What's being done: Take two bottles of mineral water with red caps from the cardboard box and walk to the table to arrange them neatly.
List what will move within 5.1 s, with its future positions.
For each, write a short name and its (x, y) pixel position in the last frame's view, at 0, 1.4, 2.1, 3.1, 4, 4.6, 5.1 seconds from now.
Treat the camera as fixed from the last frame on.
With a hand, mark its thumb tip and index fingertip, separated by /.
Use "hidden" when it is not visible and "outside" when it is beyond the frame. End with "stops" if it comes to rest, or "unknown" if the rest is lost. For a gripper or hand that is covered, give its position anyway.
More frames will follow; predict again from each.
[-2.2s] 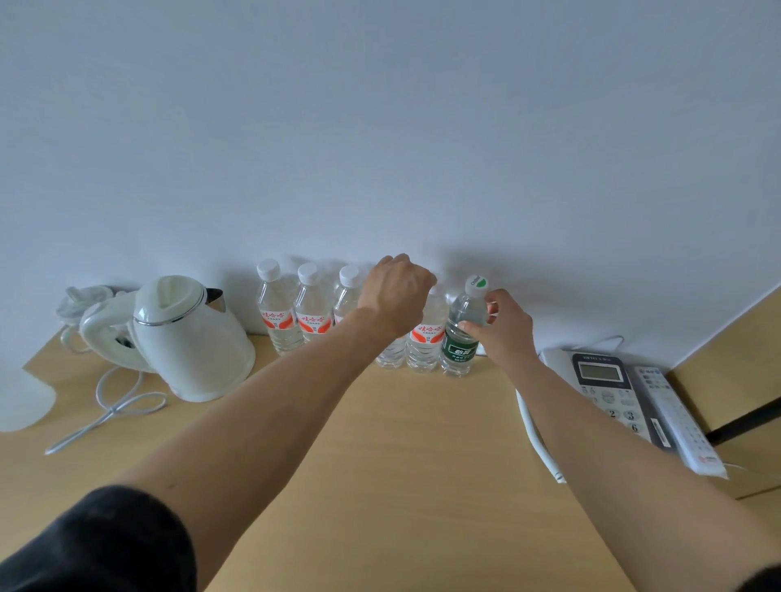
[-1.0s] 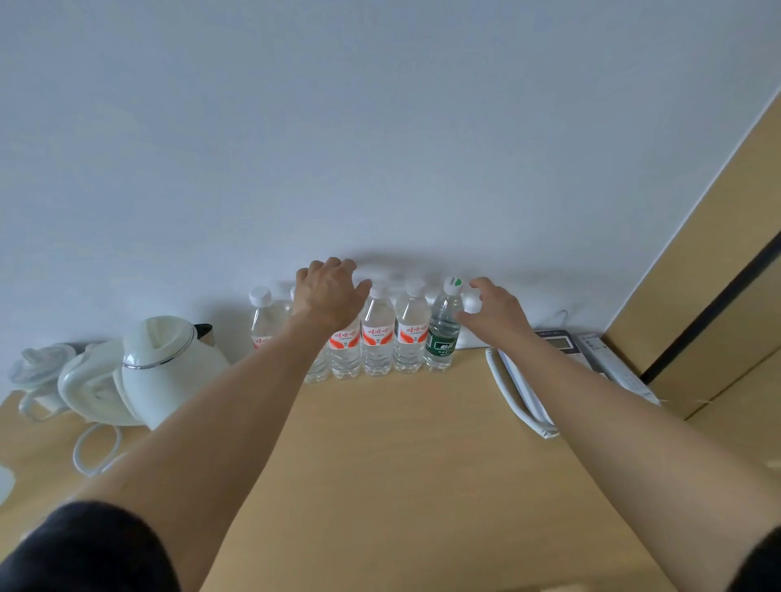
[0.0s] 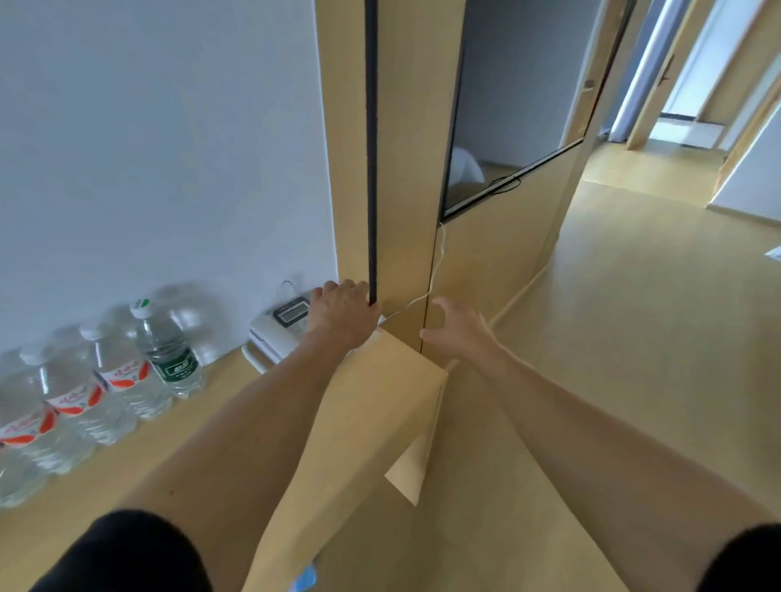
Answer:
left hand: (375, 302)/(361, 298) (724, 306)/(712, 296) (731, 249)/(724, 245) (777, 209)/(775, 206) (760, 170)/(756, 168) (763, 154)/(759, 153) (762, 152)/(760, 151)
right hand: (422, 331)/(431, 302) outside (775, 277)/outside outside outside outside outside

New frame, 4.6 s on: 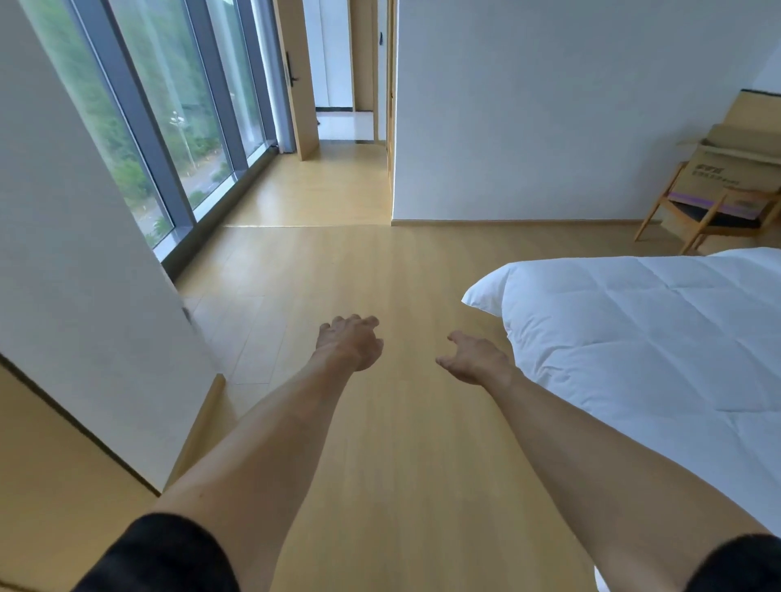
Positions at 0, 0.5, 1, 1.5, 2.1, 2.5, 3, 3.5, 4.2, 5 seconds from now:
left hand: (379, 335)/(374, 318) (386, 271)/(382, 260) (389, 207)/(390, 202) (400, 185)/(401, 182) (430, 158)/(430, 156) (467, 152)/(470, 150) (491, 143)/(496, 143) (533, 139)/(537, 138) (618, 149)/(625, 149) (692, 150)/(698, 151)
right hand: (437, 354)/(450, 336) (425, 279)/(438, 268) (417, 217)/(430, 212) (424, 198)/(436, 196) (443, 164)/(453, 158) (478, 158)/(489, 155) (504, 151)/(515, 151) (545, 152)/(556, 152) (626, 154)/(641, 155) (704, 151)/(720, 154)

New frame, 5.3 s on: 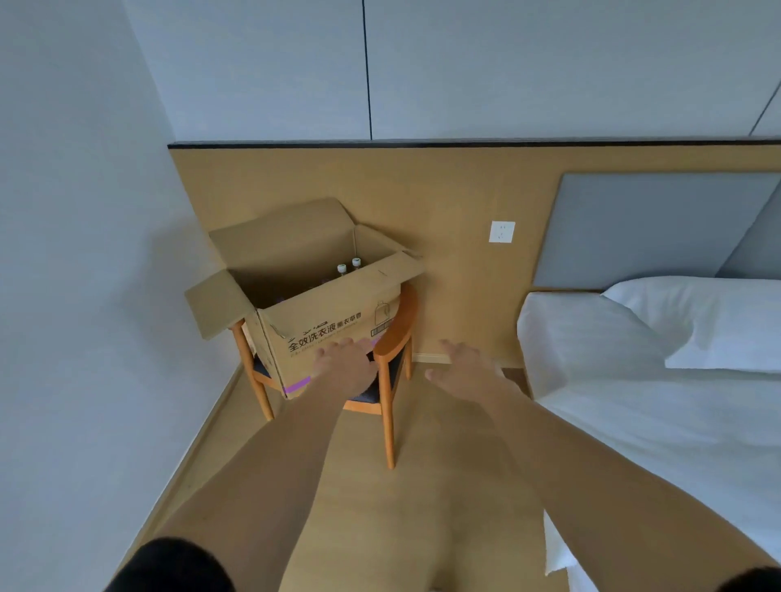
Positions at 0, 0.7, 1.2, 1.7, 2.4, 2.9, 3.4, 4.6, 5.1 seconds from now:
red-capped Nongfu Spring water bottle: hidden hidden hidden (289, 318) (289, 318) (289, 322) (294, 323) (286, 258) (289, 238)
red-capped Nongfu Spring water bottle: hidden hidden hidden (316, 308) (316, 308) (312, 311) (311, 311) (308, 253) (317, 241)
left hand: (370, 359)/(366, 347) (372, 263)/(368, 256) (346, 244)/(342, 243) (286, 272)/(277, 271) (292, 320)/(285, 318) (286, 322)/(283, 322) (300, 327)/(285, 328) (276, 249)/(280, 260) (284, 218)/(292, 238)
right hand: (427, 369)/(439, 342) (409, 257)/(413, 244) (380, 229)/(385, 220) (338, 256)/(336, 250) (328, 296)/(320, 294) (313, 314)/(308, 314) (311, 316)/(305, 312) (295, 236)/(299, 250) (302, 212)/(303, 235)

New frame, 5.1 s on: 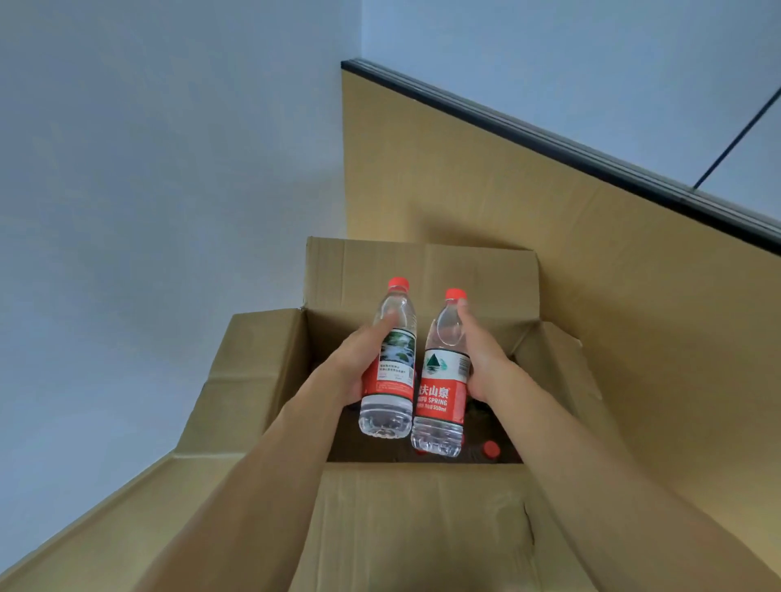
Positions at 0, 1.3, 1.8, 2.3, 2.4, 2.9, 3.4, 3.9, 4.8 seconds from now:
red-capped Nongfu Spring water bottle: (390, 361) (372, 431) outside hidden hidden hidden hidden hidden hidden
red-capped Nongfu Spring water bottle: (444, 376) (449, 403) (313, 511) outside hidden hidden hidden hidden hidden
left hand: (406, 313)/(406, 339) (375, 379)/(373, 393) (228, 529)/(231, 522) unknown
right hand: (452, 298)/(432, 331) (415, 361)/(400, 368) (251, 470)/(249, 493) unknown

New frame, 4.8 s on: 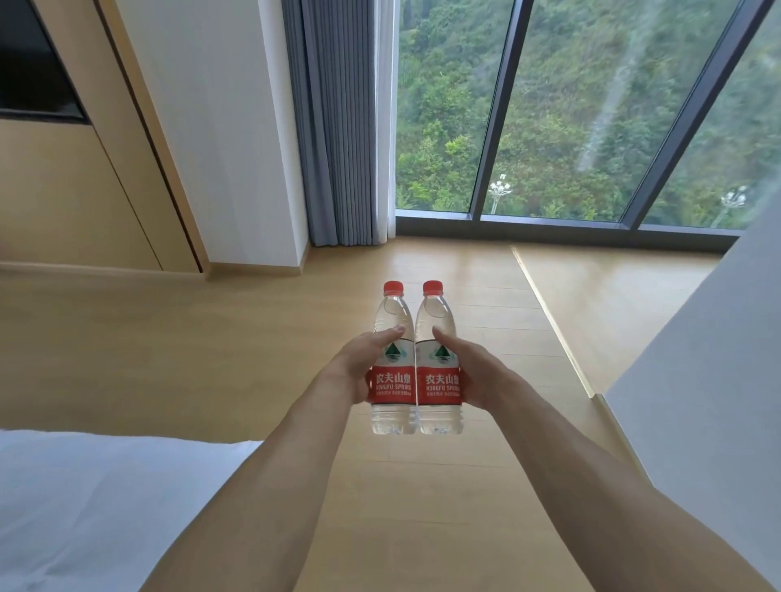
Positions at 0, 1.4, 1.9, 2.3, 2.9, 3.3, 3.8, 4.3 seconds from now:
red-capped Nongfu Spring water bottle: (393, 361) (301, 224) (207, 200) (147, 199) (70, 185) (11, 187) outside outside
red-capped Nongfu Spring water bottle: (438, 361) (325, 218) (232, 196) (170, 195) (89, 179) (34, 178) outside outside
left hand: (409, 329)/(413, 349) (307, 201)/(311, 220) (211, 177)/(213, 195) (148, 175)/(149, 195) (65, 159)/(62, 182) (3, 163)/(4, 184) outside outside
right hand: (428, 333)/(416, 351) (314, 198)/(312, 219) (218, 178)/(219, 196) (156, 180)/(156, 195) (67, 164)/(71, 183) (5, 162)/(14, 182) outside outside

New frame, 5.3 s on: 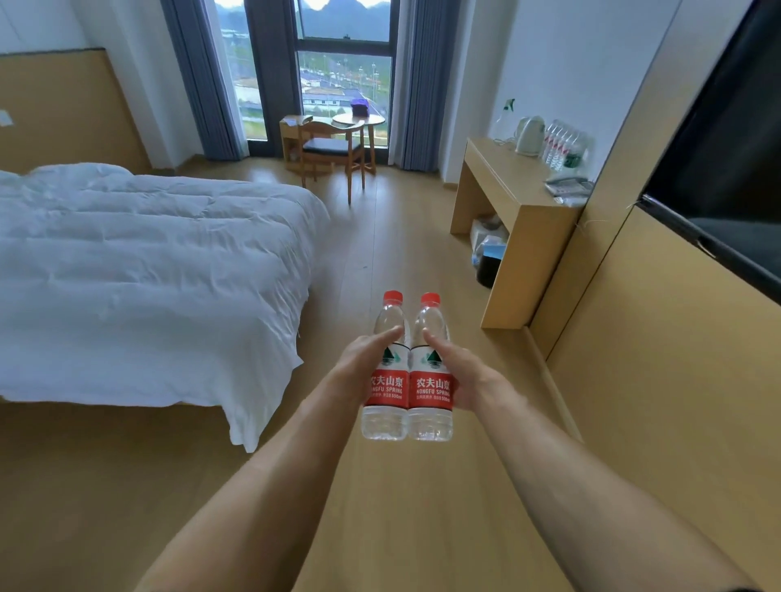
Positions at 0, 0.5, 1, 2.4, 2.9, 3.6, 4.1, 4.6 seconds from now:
red-capped Nongfu Spring water bottle: (387, 369) (376, 284) (388, 223) (410, 159) (423, 139) (441, 128) (466, 123) (501, 122)
red-capped Nongfu Spring water bottle: (431, 370) (408, 289) (413, 225) (426, 161) (437, 141) (453, 129) (474, 125) (508, 129)
left hand: (409, 334)/(403, 348) (393, 256)/(388, 273) (400, 200)/(393, 215) (420, 145)/(415, 156) (431, 128)/(423, 135) (449, 118)/(444, 126) (473, 114)/(471, 121) (508, 115)/(509, 119)
right hand: (417, 333)/(408, 356) (397, 261)/(393, 282) (404, 203)/(400, 223) (421, 146)/(420, 160) (433, 128)/(432, 139) (450, 119)/(450, 128) (473, 113)/(476, 124) (508, 120)/(513, 128)

